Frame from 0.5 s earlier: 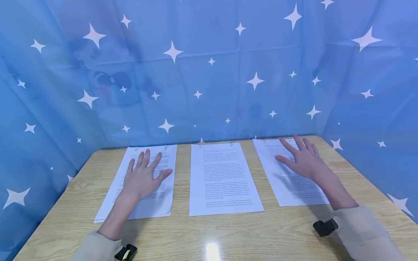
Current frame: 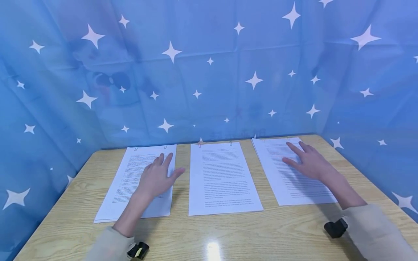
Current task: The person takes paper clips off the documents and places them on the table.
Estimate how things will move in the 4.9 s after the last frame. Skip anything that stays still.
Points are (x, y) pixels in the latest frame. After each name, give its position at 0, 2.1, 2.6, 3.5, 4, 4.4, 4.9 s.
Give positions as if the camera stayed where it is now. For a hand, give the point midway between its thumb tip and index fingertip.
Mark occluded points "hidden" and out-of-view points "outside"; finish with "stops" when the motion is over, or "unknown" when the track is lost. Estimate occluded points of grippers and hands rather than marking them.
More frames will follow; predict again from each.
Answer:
stack of printed white sheets: (291, 169) (295, 172) (295, 169) (296, 164) (288, 159) (276, 157) (262, 155)
yellow paper clip: hidden hidden hidden hidden (256, 133) (241, 128) (228, 122)
yellow paper clip: hidden hidden hidden hidden (284, 121) (271, 114) (257, 108)
left hand: (182, 161) (259, 178) (270, 182) (277, 176) (267, 172) (253, 170) (234, 163)
right hand: (291, 152) (326, 171) unknown

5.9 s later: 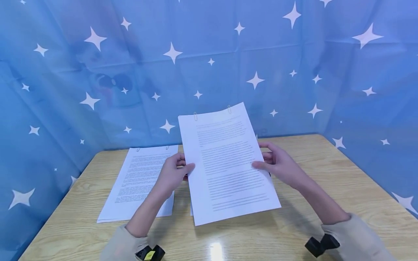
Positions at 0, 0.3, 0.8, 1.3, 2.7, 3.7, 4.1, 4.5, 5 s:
stack of printed white sheets: (226, 164) (227, 165) (227, 171) (228, 171) (224, 192) (226, 193) (229, 188) (233, 183) (233, 182)
yellow paper clip: (195, 116) (196, 117) (204, 118) (206, 118) (191, 145) (188, 147) (177, 143) (181, 149) (184, 164)
yellow paper clip: (229, 109) (229, 110) (240, 116) (248, 117) (235, 134) (237, 136) (240, 131) (246, 126) (246, 125)
left hand: (199, 164) (199, 166) (199, 168) (200, 168) (197, 146) (189, 144) (181, 142) (184, 149) (189, 166)
right hand: (258, 156) (258, 157) (261, 156) (261, 156) (254, 169) (255, 169) (259, 166) (263, 163) (264, 163)

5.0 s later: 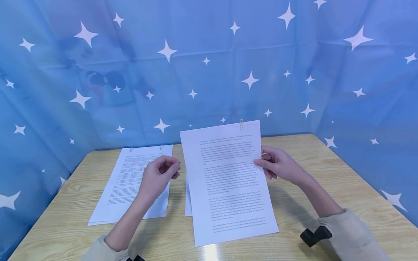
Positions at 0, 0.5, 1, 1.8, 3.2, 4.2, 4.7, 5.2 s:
yellow paper clip: (179, 164) (179, 179) (180, 190) hidden (180, 204) stops
yellow paper clip: (242, 125) (241, 124) (240, 124) (239, 125) (237, 125) (236, 129) (234, 131) (232, 133)
left hand: (184, 166) (183, 179) (184, 189) (186, 201) (190, 171) (215, 147) (227, 140) (235, 135)

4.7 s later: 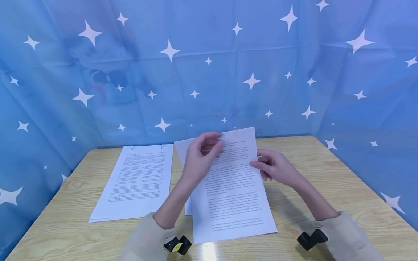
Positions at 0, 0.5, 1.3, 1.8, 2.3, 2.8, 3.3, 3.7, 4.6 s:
yellow paper clip: (235, 131) (233, 133) (233, 136) (233, 137) (232, 134) (228, 132) (219, 144) (203, 155) (184, 173)
left hand: (228, 140) (236, 135) (238, 138) (238, 137) (236, 134) (232, 132) (223, 143) (208, 154) (187, 173)

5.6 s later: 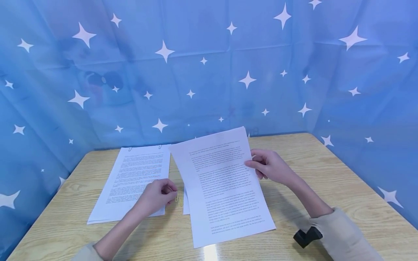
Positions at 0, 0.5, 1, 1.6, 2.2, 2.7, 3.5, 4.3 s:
stack of printed white sheets: (221, 185) (221, 185) (222, 185) (222, 180) (228, 167) (232, 162) (244, 151) (267, 151)
left hand: (181, 194) (181, 199) (181, 188) (191, 177) (196, 183) (201, 175) (218, 163) (238, 161)
right hand: (250, 164) (250, 164) (250, 164) (253, 160) (260, 152) (266, 147) (279, 153) (300, 151)

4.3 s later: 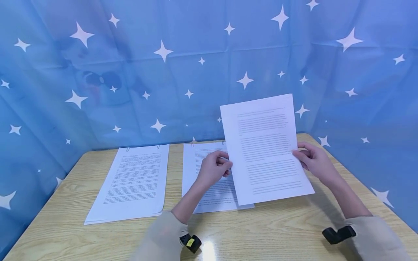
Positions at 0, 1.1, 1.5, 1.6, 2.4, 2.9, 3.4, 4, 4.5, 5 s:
stack of printed white sheets: (265, 151) (281, 160) (285, 165) (286, 167) (288, 170) stops
left hand: (236, 161) (256, 171) (262, 173) (264, 174) (268, 180) (266, 181) (259, 185) (240, 182) (215, 177) (197, 175)
right hand: (297, 151) (314, 159) (317, 163) (317, 163) (318, 166) (321, 165) (305, 157) (287, 154) (271, 157) (259, 159)

